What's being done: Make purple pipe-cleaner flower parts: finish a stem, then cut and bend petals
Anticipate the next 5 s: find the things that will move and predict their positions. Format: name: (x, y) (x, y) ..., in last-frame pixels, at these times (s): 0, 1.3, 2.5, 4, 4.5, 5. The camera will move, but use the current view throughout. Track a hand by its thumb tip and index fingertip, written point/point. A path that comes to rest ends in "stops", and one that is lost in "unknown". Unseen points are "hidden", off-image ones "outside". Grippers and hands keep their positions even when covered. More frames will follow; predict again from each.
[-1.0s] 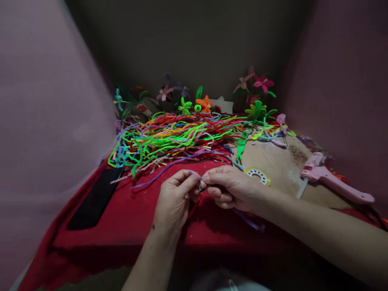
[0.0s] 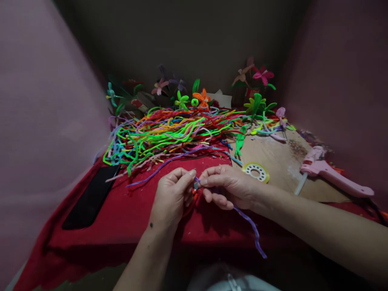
purple pipe cleaner: (234, 207) (231, 193) (249, 190) (249, 186) (243, 185) (193, 180)
scissors with yellow and red handles: (195, 189) (174, 193) (169, 195) (168, 194) (184, 179) (182, 183)
left hand: (196, 169)/(189, 184) (163, 204)/(172, 188) (146, 208)/(170, 190) (153, 205)/(171, 191) (184, 184)/(190, 178) (169, 153)/(173, 159)
right hand: (201, 182)/(204, 185) (205, 173)/(208, 174) (209, 179)/(213, 181) (210, 172)/(210, 175) (207, 163)/(210, 166) (200, 185)/(199, 193)

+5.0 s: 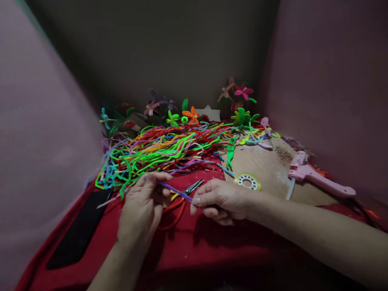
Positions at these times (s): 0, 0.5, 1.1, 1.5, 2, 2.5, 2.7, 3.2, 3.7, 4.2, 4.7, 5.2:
purple pipe cleaner: (187, 198) (172, 194) (166, 199) (168, 196) (172, 189) (166, 188) (173, 188) stops
long wavy purple pipe cleaner: hidden hidden hidden hidden hidden hidden hidden hidden hidden hidden (167, 134) (157, 125)
left hand: (161, 174)/(165, 180) (134, 178)/(136, 184) (132, 191)/(134, 188) (130, 194)/(132, 191) (141, 194)/(142, 195) (145, 195)/(147, 195) (149, 195)/(151, 195) (139, 177)/(152, 172) (170, 154)/(169, 149) (171, 154)/(168, 149) (170, 143)/(165, 131) (170, 143)/(166, 135)
right hand: (193, 203)/(193, 211) (195, 196)/(196, 205) (199, 192)/(199, 197) (200, 189)/(203, 190) (205, 181)/(203, 185) (202, 171)/(198, 174) (190, 176)/(187, 167) (187, 156)/(184, 160) (173, 136)/(173, 132) (175, 133)/(174, 134) (170, 133)/(168, 135) (160, 120)/(160, 120)

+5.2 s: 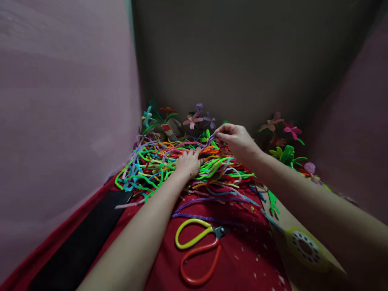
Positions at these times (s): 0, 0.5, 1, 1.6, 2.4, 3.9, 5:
long wavy purple pipe cleaner: (210, 139) (234, 129) (239, 187) (239, 201) (253, 196) (234, 201) (217, 198)
left hand: (204, 159)/(200, 148) (213, 153)/(208, 141) (242, 173)/(232, 179) (225, 165)/(216, 175) (233, 188)/(232, 166) (225, 173)/(222, 176) (198, 160)/(193, 166)
right hand: (216, 135)/(216, 135) (254, 135)/(258, 131) (254, 204)/(259, 205) (255, 216)/(263, 229) (269, 206)/(266, 217) (256, 234)/(257, 244) (250, 243)/(254, 255)

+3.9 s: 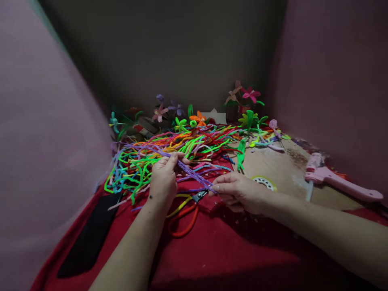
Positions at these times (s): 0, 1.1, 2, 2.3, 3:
long wavy purple pipe cleaner: (193, 172) (182, 175) (187, 174) (184, 176) (181, 176)
left hand: (181, 153)/(184, 156) (161, 149)/(160, 155) (176, 155)/(177, 155) (163, 151)/(163, 155) (157, 150)/(152, 156)

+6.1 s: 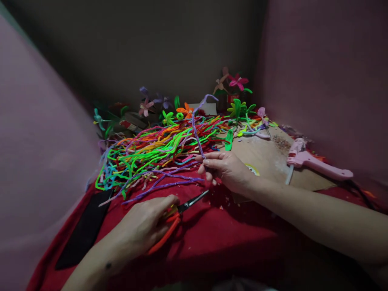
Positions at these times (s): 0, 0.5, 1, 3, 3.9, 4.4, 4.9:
scissors with yellow and red handles: (176, 213) (173, 186) (175, 187) hidden (181, 189) (181, 190) (178, 189)
long wavy purple pipe cleaner: (195, 129) (184, 129) (189, 134) (212, 104) (206, 129) (211, 125) (215, 116)
left hand: (172, 217)/(179, 210) (159, 193)/(169, 176) (160, 195)/(171, 177) unknown
right hand: (202, 162)/(194, 159) (198, 173)/(199, 173) (197, 177)/(198, 177) (198, 179)/(196, 176) (198, 180)/(197, 180) (197, 180)/(196, 180) (197, 176)/(198, 174)

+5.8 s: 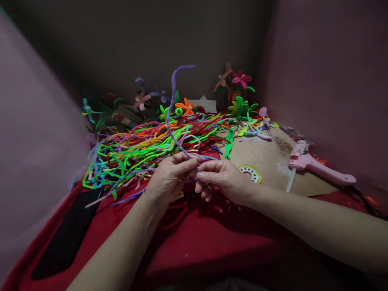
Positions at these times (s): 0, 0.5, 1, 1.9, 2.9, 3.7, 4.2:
scissors with yellow and red handles: (180, 201) (180, 201) (180, 201) (180, 201) (180, 201) (166, 200) (169, 189)
long wavy purple pipe cleaner: (169, 116) (166, 128) (173, 154) (186, 172) (211, 179) (217, 177) (216, 179)
left hand: (200, 161)/(198, 161) (201, 164)/(196, 171) (181, 150)/(177, 157) (180, 153)/(174, 157) (192, 160)/(189, 168) (157, 206)/(155, 214) (151, 201)/(153, 203)
right hand: (196, 177)/(195, 181) (199, 178)/(203, 188) (196, 187)/(201, 198) (194, 181)/(188, 184) (199, 174)/(201, 180) (205, 167)/(202, 170) (202, 173)/(203, 181)

